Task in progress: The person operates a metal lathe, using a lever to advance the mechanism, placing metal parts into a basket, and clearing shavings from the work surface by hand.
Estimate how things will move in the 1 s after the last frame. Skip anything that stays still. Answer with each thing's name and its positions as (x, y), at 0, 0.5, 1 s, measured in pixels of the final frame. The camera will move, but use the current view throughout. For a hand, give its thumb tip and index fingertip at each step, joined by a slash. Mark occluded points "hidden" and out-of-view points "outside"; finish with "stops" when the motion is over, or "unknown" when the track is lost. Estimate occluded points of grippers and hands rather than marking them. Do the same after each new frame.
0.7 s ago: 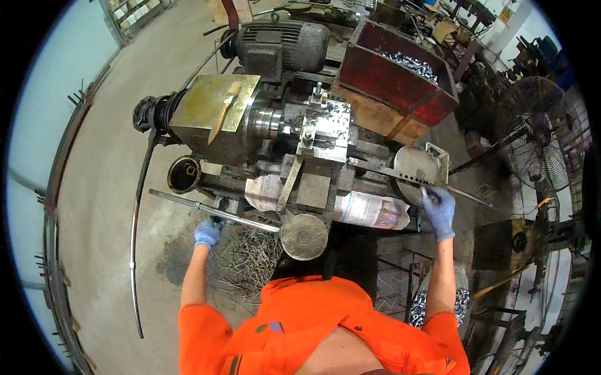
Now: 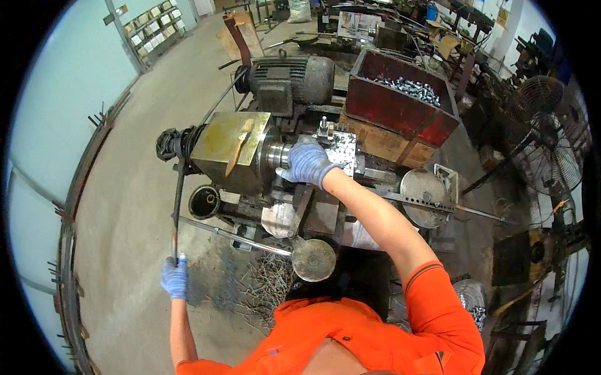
long curved metal lever: (176, 234) (177, 226) (176, 219)
left hand: (179, 255)/(172, 261) (186, 236)/(184, 237) (182, 234)/(183, 237)
right hand: (281, 173)/(295, 161) (291, 163)/(309, 158) (367, 119)/(377, 100)

